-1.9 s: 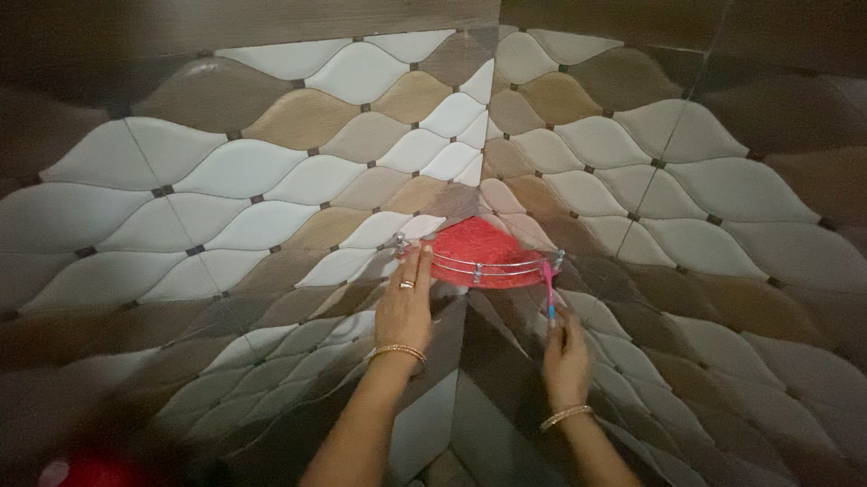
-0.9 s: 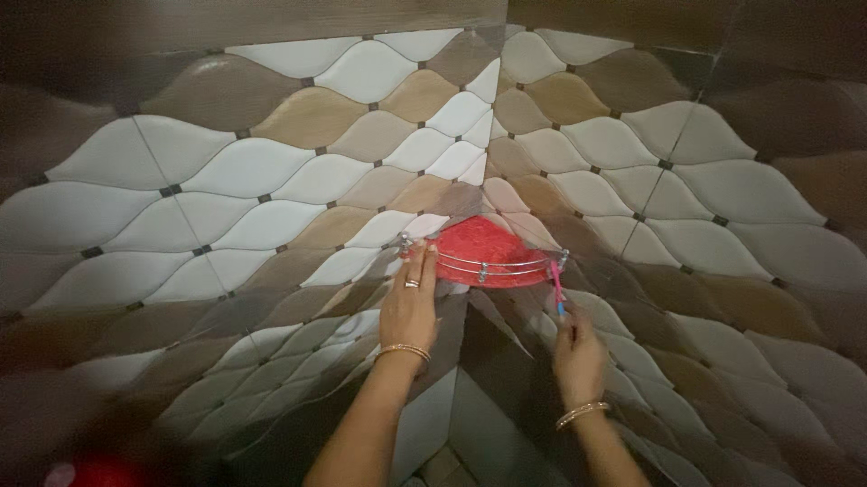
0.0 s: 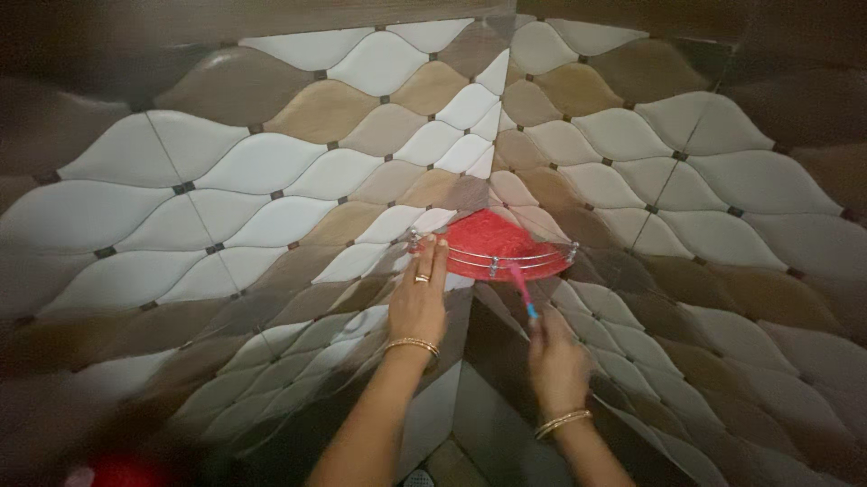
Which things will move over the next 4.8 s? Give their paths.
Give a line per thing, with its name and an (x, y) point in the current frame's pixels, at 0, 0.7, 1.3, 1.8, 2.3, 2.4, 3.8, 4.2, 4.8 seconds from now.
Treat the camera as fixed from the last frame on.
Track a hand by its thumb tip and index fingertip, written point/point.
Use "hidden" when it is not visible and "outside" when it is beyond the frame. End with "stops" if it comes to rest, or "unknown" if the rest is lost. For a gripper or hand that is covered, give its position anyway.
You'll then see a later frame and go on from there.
pink and blue toothbrush: (527, 300) (527, 309) (516, 298) (542, 296) (573, 292) (573, 292) (575, 284) (576, 287) (571, 280)
right hand: (535, 323)/(542, 313) (540, 338)/(542, 322) (535, 329)/(531, 310) (553, 324)/(554, 309) (584, 313)/(581, 298) (582, 312)/(580, 298) (581, 303)/(581, 284) (580, 304)/(581, 279) (582, 301)/(580, 288)

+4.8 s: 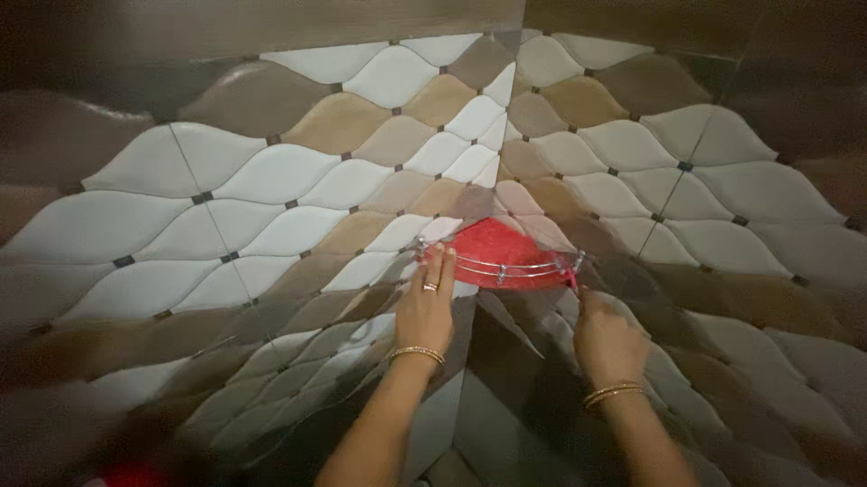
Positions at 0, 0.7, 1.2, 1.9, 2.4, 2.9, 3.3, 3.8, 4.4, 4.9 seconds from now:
pink and blue toothbrush: (576, 288) (562, 281) (560, 276) (584, 284) (604, 299) (588, 296) (581, 299) (576, 296) (577, 292) (578, 287)
right hand: (587, 309)/(585, 296) (569, 295)/(566, 288) (567, 292)/(564, 287) (589, 296)/(596, 300) (613, 322)/(613, 305) (588, 326)/(593, 301) (581, 326)/(586, 303) (572, 315)/(569, 305) (571, 320)/(575, 300) (574, 309)/(576, 297)

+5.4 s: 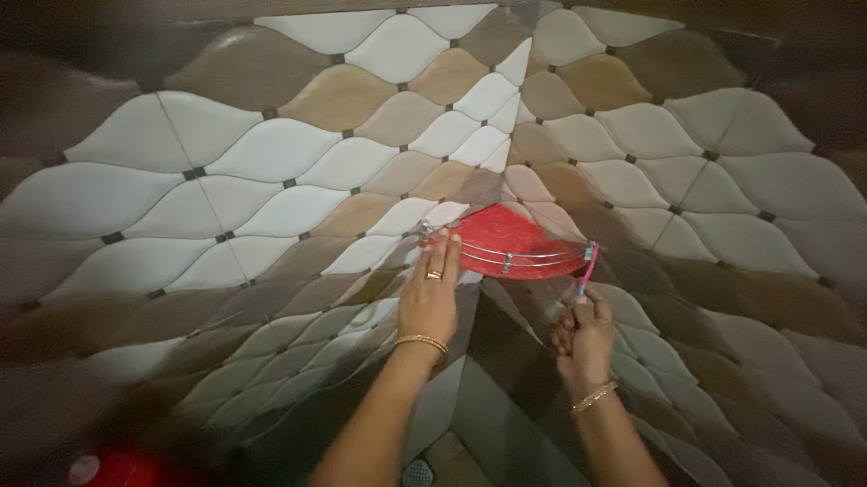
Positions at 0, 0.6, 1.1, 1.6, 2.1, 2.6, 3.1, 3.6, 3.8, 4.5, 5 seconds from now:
pink and blue toothbrush: (585, 280) (589, 286) (591, 290) (596, 283) (599, 280) (600, 279) (596, 288) (604, 271) (604, 284) (605, 272) (595, 277)
right hand: (577, 301)/(577, 290) (580, 305)/(582, 295) (585, 316)/(592, 308) (602, 301)/(605, 284) (605, 296)/(612, 284) (610, 302)/(614, 290) (604, 319)/(612, 302) (611, 295)/(614, 279) (607, 305)/(614, 297) (610, 292)/(612, 282) (604, 294)/(608, 279)

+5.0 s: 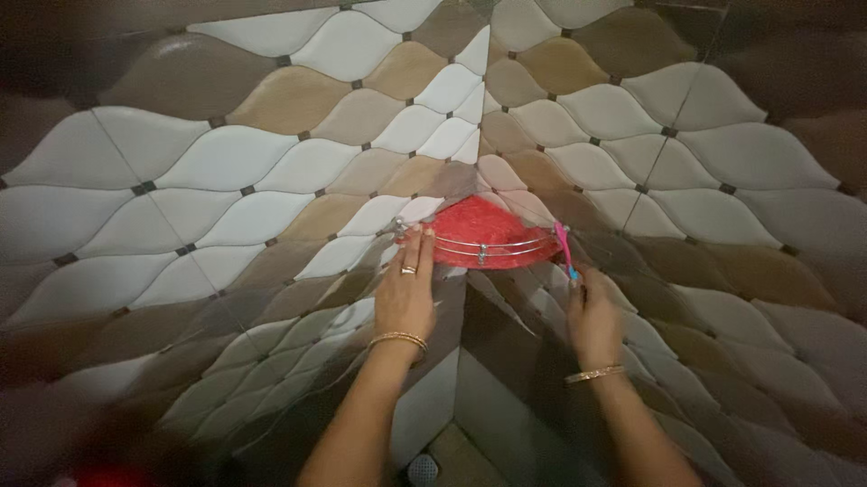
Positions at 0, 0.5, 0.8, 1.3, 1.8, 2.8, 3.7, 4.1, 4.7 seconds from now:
pink and blue toothbrush: (569, 262) (521, 276) (516, 277) (496, 278) (494, 286) (470, 285) (473, 293) (483, 291) (499, 291)
left hand: (417, 282)/(424, 231) (416, 282)/(424, 232) (419, 287)/(425, 235) (429, 296)/(428, 237) (484, 322)/(469, 278) (475, 292)/(479, 303) (476, 293)/(480, 311) (486, 294)/(490, 311) (500, 288)/(506, 302)
right hand: (578, 279)/(582, 264) (530, 305)/(534, 288) (526, 300)/(531, 295) (516, 311)/(514, 278) (501, 303)/(507, 303) (476, 299)/(473, 313) (482, 304)/(476, 323) (494, 309)/(486, 324) (504, 305)/(506, 297)

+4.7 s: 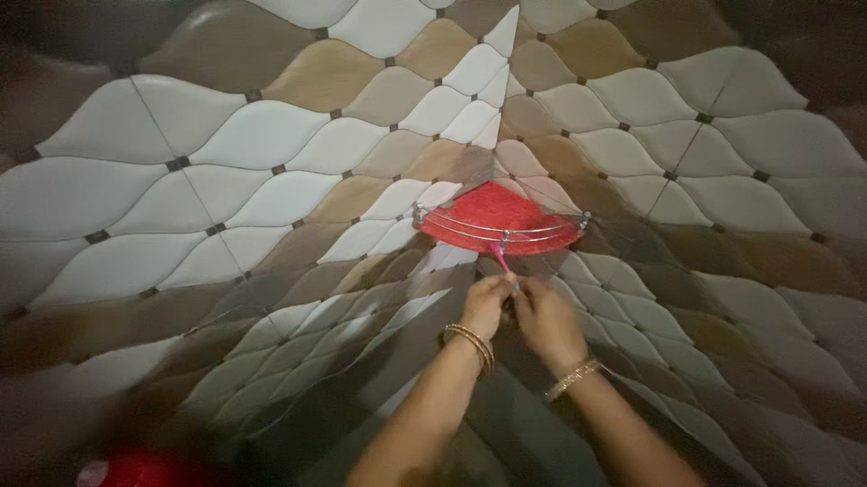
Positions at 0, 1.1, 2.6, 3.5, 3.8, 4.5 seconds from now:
left hand: (511, 274)/(517, 289) (514, 273)/(529, 285) (529, 273)/(526, 291) (519, 254)/(514, 280) (523, 265)/(512, 291) (527, 267)/(513, 285)
right hand: (517, 292)/(518, 283) (529, 300)/(537, 299) (532, 302)/(536, 303) (517, 280)/(521, 284) (521, 293)/(519, 293) (518, 281)/(508, 295)

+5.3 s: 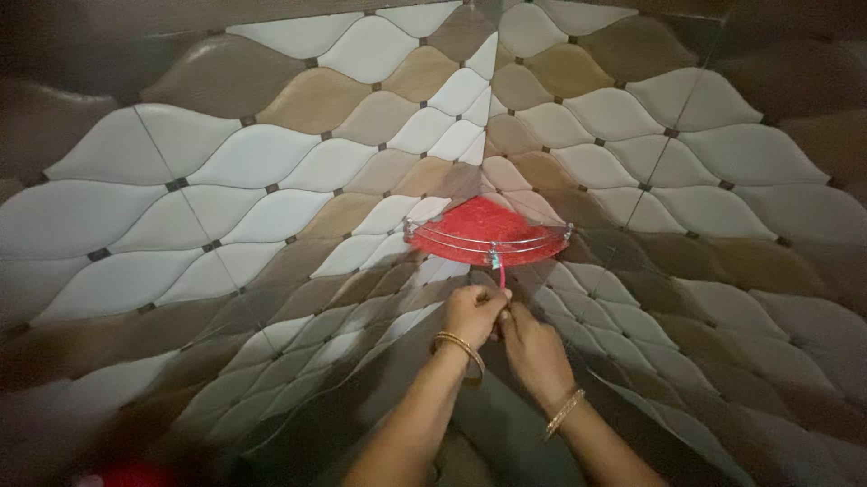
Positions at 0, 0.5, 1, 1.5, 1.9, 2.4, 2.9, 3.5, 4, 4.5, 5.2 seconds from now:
pink and blue toothbrush: (504, 291) (503, 293) (501, 278) (506, 281) (509, 286) (510, 287) (502, 278) (500, 270) (502, 275) (504, 283) (508, 285)
left hand: (507, 292)/(505, 309) (501, 296)/(511, 302) (503, 273)/(513, 282) (507, 279)/(519, 286) (515, 287)/(523, 296) (516, 291)/(520, 299) (509, 277)/(512, 289) (509, 265)/(509, 284) (512, 278)/(510, 296) (520, 293)/(509, 307) (524, 294)/(507, 308)
right hand: (505, 315)/(509, 318) (513, 321)/(522, 319) (511, 298)/(522, 293) (517, 310)/(526, 298) (520, 316)/(531, 312) (520, 314)/(527, 309) (513, 298)/(522, 299) (513, 288)/(520, 288) (513, 304)/(522, 302) (520, 317)/(526, 323) (528, 315)/(519, 332)

